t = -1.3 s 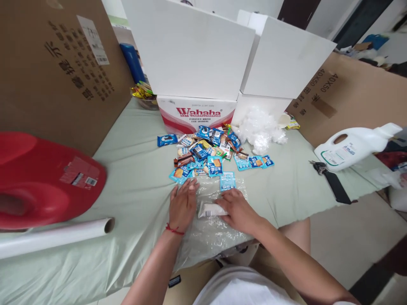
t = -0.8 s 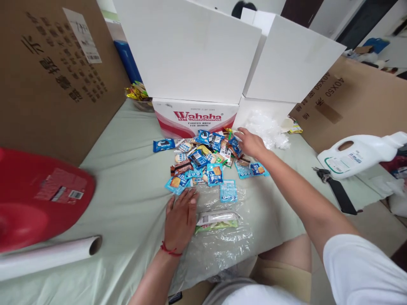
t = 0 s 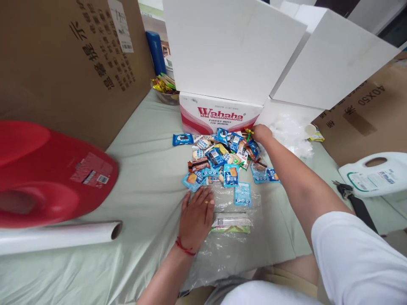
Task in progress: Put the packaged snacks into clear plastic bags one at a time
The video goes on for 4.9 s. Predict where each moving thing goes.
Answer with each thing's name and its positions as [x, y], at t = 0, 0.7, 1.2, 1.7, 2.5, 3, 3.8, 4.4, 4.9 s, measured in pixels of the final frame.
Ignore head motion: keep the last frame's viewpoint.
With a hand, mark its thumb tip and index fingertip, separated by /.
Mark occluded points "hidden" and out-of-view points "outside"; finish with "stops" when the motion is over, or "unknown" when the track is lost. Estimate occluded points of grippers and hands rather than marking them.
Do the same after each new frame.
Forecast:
white and green snack bar: [230, 224] [230, 224] [230, 224] [230, 224] [229, 220] [231, 219] [222, 219] [225, 223] [231, 221]
yellow snack bar: [249, 132] [227, 231] [233, 246] [230, 241] [229, 237] [229, 237] [222, 235] [228, 236] [233, 231]
right hand: [250, 135]/[251, 132] [233, 235]/[233, 225] [242, 279]/[235, 259] [244, 265]/[234, 261] [237, 216]/[234, 208] [239, 288]/[239, 285] [227, 243]/[225, 214] [236, 239]/[229, 217] [240, 238]/[236, 215]

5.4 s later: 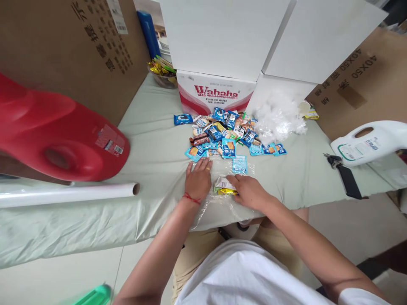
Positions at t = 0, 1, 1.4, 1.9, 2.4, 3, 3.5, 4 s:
clear plastic wrap: [224, 193] [221, 194] [221, 195] [220, 193] [221, 182] stops
white and green snack bar: [225, 183] [215, 182] [219, 180] [221, 182] [220, 182] [221, 182] [221, 182] [228, 182]
yellow snack bar: [228, 191] [217, 190] [221, 190] [221, 191] [222, 190] [222, 190] [222, 190] [228, 190]
left hand: [208, 172]/[215, 161] [201, 163]/[205, 152] [211, 169]/[213, 165] [207, 162]/[211, 165] [200, 213]/[195, 182] [188, 182]/[185, 194] [178, 182]/[170, 180] [218, 188]/[226, 180]
right hand: [236, 194]/[227, 178] [224, 194]/[212, 177] [220, 200]/[218, 178] [233, 201]/[227, 199] [228, 178]/[228, 183] [227, 167]/[229, 172] [244, 165]/[243, 164] [221, 162]/[218, 157]

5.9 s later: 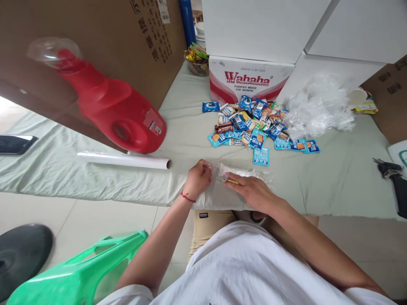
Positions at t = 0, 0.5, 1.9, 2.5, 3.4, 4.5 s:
clear plastic wrap: [234, 175] [234, 173] [244, 175] [241, 171] [239, 165] [372, 125]
white and green snack bar: [234, 174] [232, 172] [247, 174] [244, 170] hidden hidden
yellow snack bar: [233, 181] [227, 181] [247, 182] [244, 176] [238, 166] [369, 126]
left hand: [211, 168]/[210, 169] [215, 165]/[210, 163] [233, 186]/[242, 173] [238, 190]/[239, 171] [239, 170]/[238, 164] unknown
right hand: [244, 191]/[224, 184] [241, 189]/[222, 186] [260, 171]/[263, 178] [236, 188]/[232, 177] [263, 187]/[259, 175] [365, 117]/[364, 120]

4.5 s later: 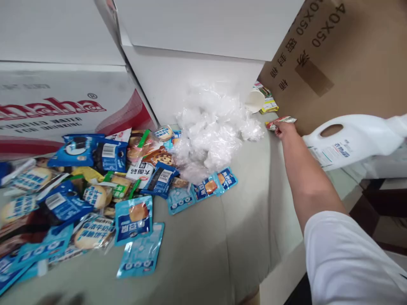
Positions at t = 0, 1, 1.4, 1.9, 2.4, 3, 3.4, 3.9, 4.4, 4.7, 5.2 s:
clear plastic wrap: [281, 124] [274, 116] stops
yellow snack bar: [280, 125] [274, 117] stops
clear plastic wrap: hidden [224, 154] [231, 168] [201, 276] [183, 263] outside [80, 296] [76, 286] [80, 282] [84, 271] [75, 278]
crumpled clear plastic wad: hidden hidden hidden hidden hidden [231, 219] [215, 133] hidden hidden hidden hidden
crumpled clear plastic wad: hidden hidden hidden hidden hidden [189, 247] [189, 247] [182, 248] [195, 192] [198, 171] [187, 138]
crumpled clear plastic wad: hidden hidden hidden hidden [195, 194] [199, 193] [199, 193] [199, 193] [208, 171] [200, 159] [204, 132]
right hand: [274, 118]/[275, 120] [235, 151]/[239, 145] [246, 155]/[251, 154] [227, 261]/[236, 233] [212, 259]/[218, 231] [227, 224]/[228, 205] [205, 139]/[206, 134] [201, 246]/[199, 230] [202, 196]/[203, 173] [200, 175]/[208, 160] [195, 148]/[209, 130]

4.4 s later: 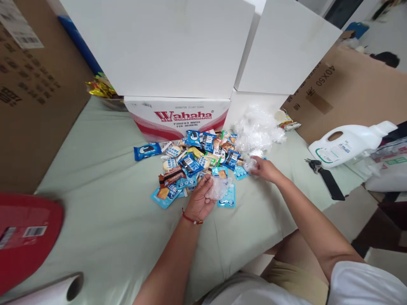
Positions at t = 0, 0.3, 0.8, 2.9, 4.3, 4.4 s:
clear plastic wrap: [218, 188] [216, 186] [222, 182] [234, 190] [239, 197] [237, 198]
crumpled clear plastic wad: [251, 165] [255, 151] [242, 136] hidden hidden hidden
crumpled clear plastic wad: [256, 155] [251, 147] [250, 133] hidden hidden hidden
left hand: [214, 180]/[211, 180] [212, 179]/[209, 179] [217, 181]/[216, 178] [231, 189]/[225, 191] [238, 191]/[234, 196] [240, 194]/[233, 197]
right hand: [251, 171]/[249, 158] [252, 157]/[254, 149] [243, 143]/[251, 133] unknown

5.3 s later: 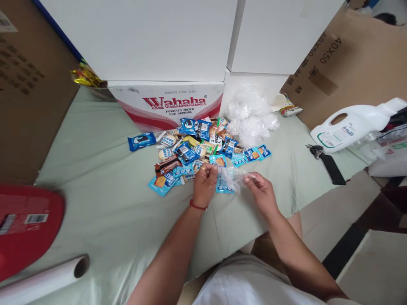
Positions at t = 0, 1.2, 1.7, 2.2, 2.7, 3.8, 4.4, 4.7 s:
clear plastic wrap: [231, 178] [254, 181] [243, 199] [233, 196] [243, 181] [252, 198] [251, 200] [248, 205]
left hand: [220, 165]/[215, 172] [234, 181]/[231, 191] [226, 174]/[236, 172] [226, 187]/[229, 181] [224, 175]/[225, 171] [220, 200]/[213, 189] [222, 208]/[205, 201] [218, 208]/[215, 203]
right hand: [244, 178]/[242, 179] [268, 173]/[271, 181] [266, 188]/[262, 189] [261, 183]/[262, 189] [271, 177]/[269, 179] [285, 189]/[282, 190] [284, 191]/[281, 192] [281, 194]/[278, 195]

